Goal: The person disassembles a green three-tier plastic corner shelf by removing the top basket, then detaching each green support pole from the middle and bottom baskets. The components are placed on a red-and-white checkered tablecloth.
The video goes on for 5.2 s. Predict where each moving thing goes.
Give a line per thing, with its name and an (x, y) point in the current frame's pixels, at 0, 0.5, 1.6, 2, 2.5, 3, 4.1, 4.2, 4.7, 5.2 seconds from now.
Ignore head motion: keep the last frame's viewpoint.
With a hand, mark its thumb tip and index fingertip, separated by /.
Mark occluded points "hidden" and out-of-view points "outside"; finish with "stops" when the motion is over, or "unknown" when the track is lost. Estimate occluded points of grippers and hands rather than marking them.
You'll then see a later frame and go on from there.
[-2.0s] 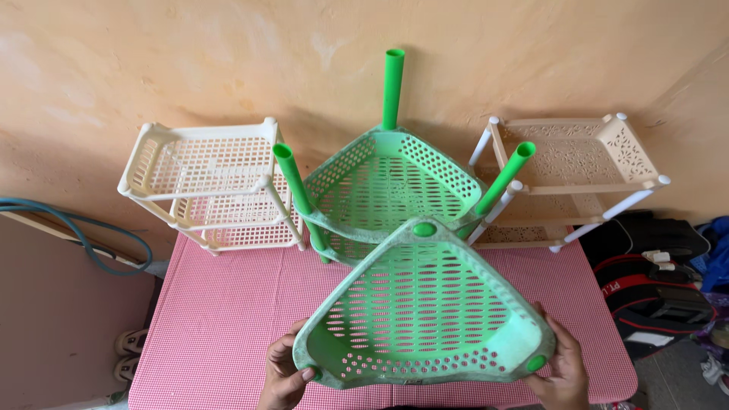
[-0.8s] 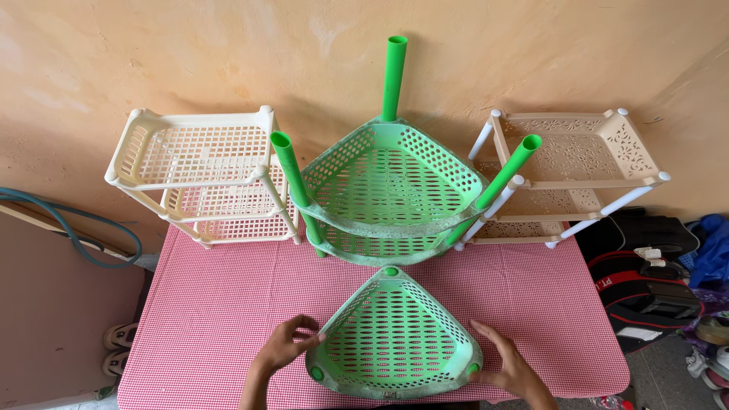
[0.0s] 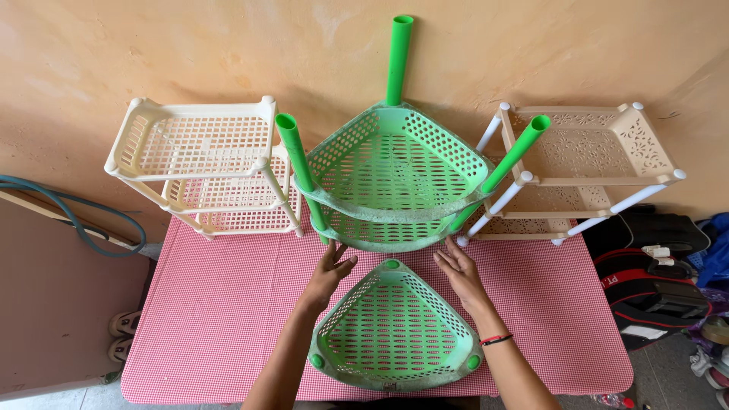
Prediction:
green triangular basket with corner caps: (394, 329) (392, 333) (396, 322) (404, 331) (397, 318) (397, 317) (394, 308) (394, 309) (394, 317) (382, 315)
left hand: (354, 258)/(334, 235) (344, 322)/(342, 295) (328, 322)/(333, 303) (328, 318)/(336, 298) (318, 319)/(328, 293) (285, 304)/(327, 285) (318, 336)/(305, 276) (332, 348)/(303, 276) (339, 355)/(320, 315) (373, 357)/(347, 323)
right hand: (436, 257)/(446, 236) (441, 319)/(437, 304) (478, 315)/(465, 302) (496, 323)/(478, 302) (516, 331)/(480, 287) (517, 305)/(480, 287) (501, 307)/(481, 278) (502, 308)/(482, 278) (497, 299)/(475, 285) (430, 335)/(428, 313)

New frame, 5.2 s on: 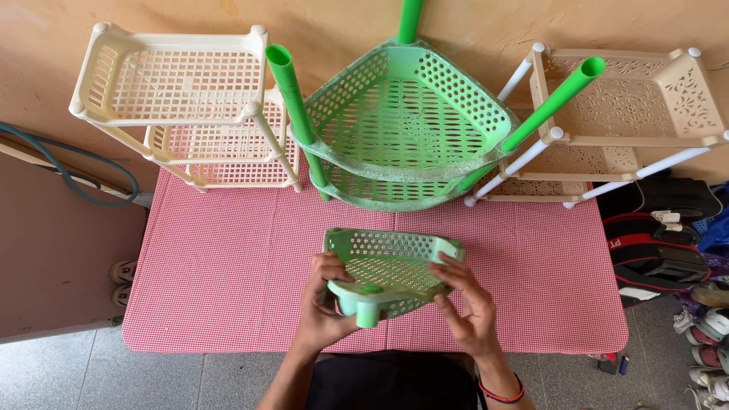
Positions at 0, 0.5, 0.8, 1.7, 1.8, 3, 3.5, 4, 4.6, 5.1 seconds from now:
green triangular basket with corner caps: (387, 274) (391, 276) (397, 280) (392, 265) (397, 262) (390, 266) (397, 269) (404, 271) (408, 272) (414, 268)
left hand: (376, 316)/(349, 281) (406, 333)/(390, 276) (366, 307)/(359, 260) (384, 300)/(383, 256) (375, 301)/(365, 255) (380, 299)/(388, 260) (375, 299)/(362, 252) (353, 302)/(325, 244) (362, 310)/(338, 263) (396, 318)/(387, 276)
right hand: (436, 296)/(434, 274) (444, 293)/(438, 283) (463, 297)/(457, 281) (441, 303)/(466, 264) (450, 301)/(477, 264) (421, 317)/(452, 269) (443, 312)/(471, 266) (462, 307)/(486, 257) (456, 302)/(483, 254) (424, 306)/(439, 263)

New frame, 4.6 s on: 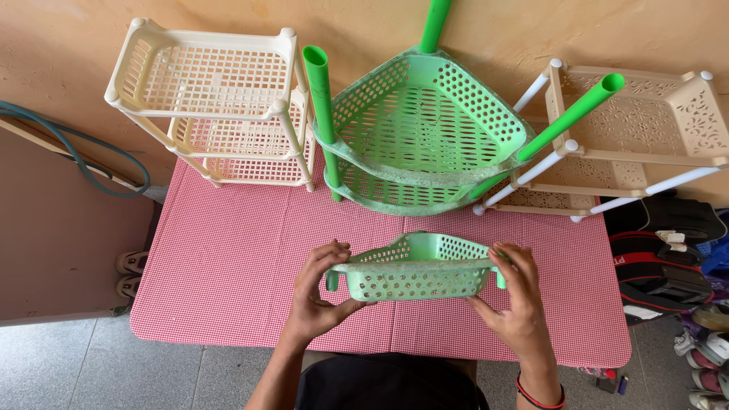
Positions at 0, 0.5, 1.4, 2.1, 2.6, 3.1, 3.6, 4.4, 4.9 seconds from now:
green triangular basket with corner caps: (417, 269) (423, 265) (417, 267) (407, 255) (394, 264) (409, 265) (409, 278) (418, 284) (408, 273)
left hand: (370, 304)/(350, 256) (404, 313)/(398, 271) (367, 289)/(369, 265) (375, 285)/(388, 269) (365, 315)/(381, 299) (351, 316)/(327, 245) (325, 283)/(325, 261) (313, 290)/(327, 243) (324, 253)/(331, 259)
right hand: (461, 302)/(491, 254) (429, 305)/(447, 262) (469, 312)/(505, 254) (458, 313)/(514, 258) (489, 286)/(498, 249) (497, 286)/(506, 252) (521, 295)/(504, 270) (511, 294)/(501, 277) (494, 282)/(484, 277)

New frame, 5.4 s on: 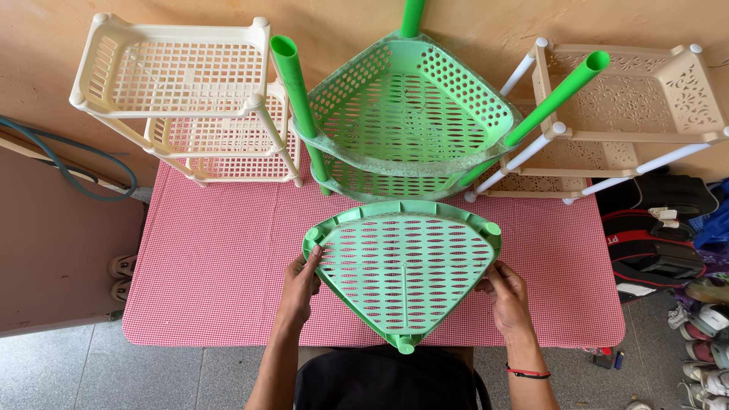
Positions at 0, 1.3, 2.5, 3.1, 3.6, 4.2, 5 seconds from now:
green triangular basket with corner caps: (402, 269) (405, 274) (424, 278) (487, 280) (490, 280) (491, 284) (497, 283)
left hand: (319, 249)/(328, 260) (309, 267)/(318, 246) (352, 289)/(359, 262) (422, 289)/(427, 261) (426, 286)/(429, 260) (411, 279)/(412, 256) (323, 159)/(278, 123)
right hand: (488, 268)/(476, 267) (496, 272)/(489, 256) (496, 281)/(495, 266) (558, 282)/(561, 268) (560, 283)/(564, 268) (546, 271)/(563, 258) (454, 198)/(502, 170)

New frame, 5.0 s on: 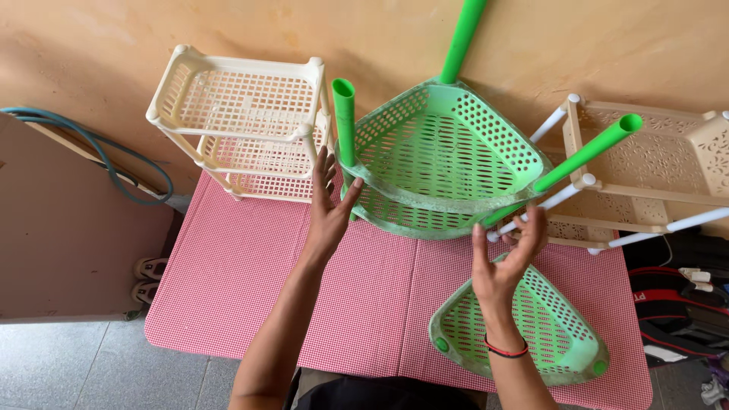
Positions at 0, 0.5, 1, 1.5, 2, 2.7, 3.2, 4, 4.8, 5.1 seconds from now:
green two-tier corner shelf with poles: (440, 157) (440, 162) (440, 181) (440, 186) (441, 185) (436, 188) stops
left hand: (360, 183)/(324, 147) (367, 196)/(332, 150) (371, 255)/(349, 213) (377, 260)/(363, 226) (381, 198)/(365, 162) (394, 229)/(377, 174) (405, 227)/(364, 175) (374, 172)/(360, 134) (377, 222)/(370, 198) (380, 244)/(376, 217)
right hand: (479, 231)/(528, 210) (486, 217)/(540, 193) (499, 202)/(540, 171) (504, 198)/(534, 167) (448, 241)/(496, 209) (462, 233)/(502, 196) (478, 234)/(499, 200) (443, 272)/(453, 252) (522, 246)/(535, 217) (534, 215)/(544, 192)

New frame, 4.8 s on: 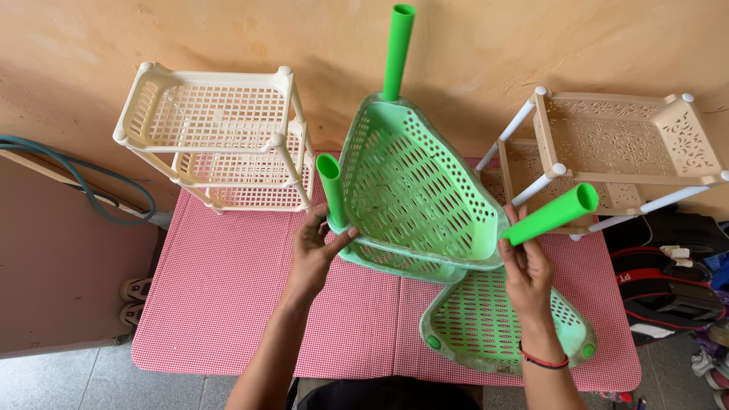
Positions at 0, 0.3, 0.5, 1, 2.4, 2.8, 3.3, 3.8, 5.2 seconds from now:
left hand: (355, 232)/(347, 207) (360, 255)/(354, 226) (374, 265)/(367, 237) (357, 239)/(341, 200) (405, 251)/(356, 209) (351, 211)/(299, 181) (320, 177)/(319, 158) (329, 217)/(322, 190) (349, 222)/(347, 193)
right hand: (503, 244)/(514, 214) (512, 212)/(521, 188) (516, 191)/(518, 176) (488, 233)/(531, 201) (468, 223)/(506, 180) (476, 212)/(500, 177) (436, 262)/(469, 222) (471, 243)/(493, 203) (473, 227)/(515, 195)

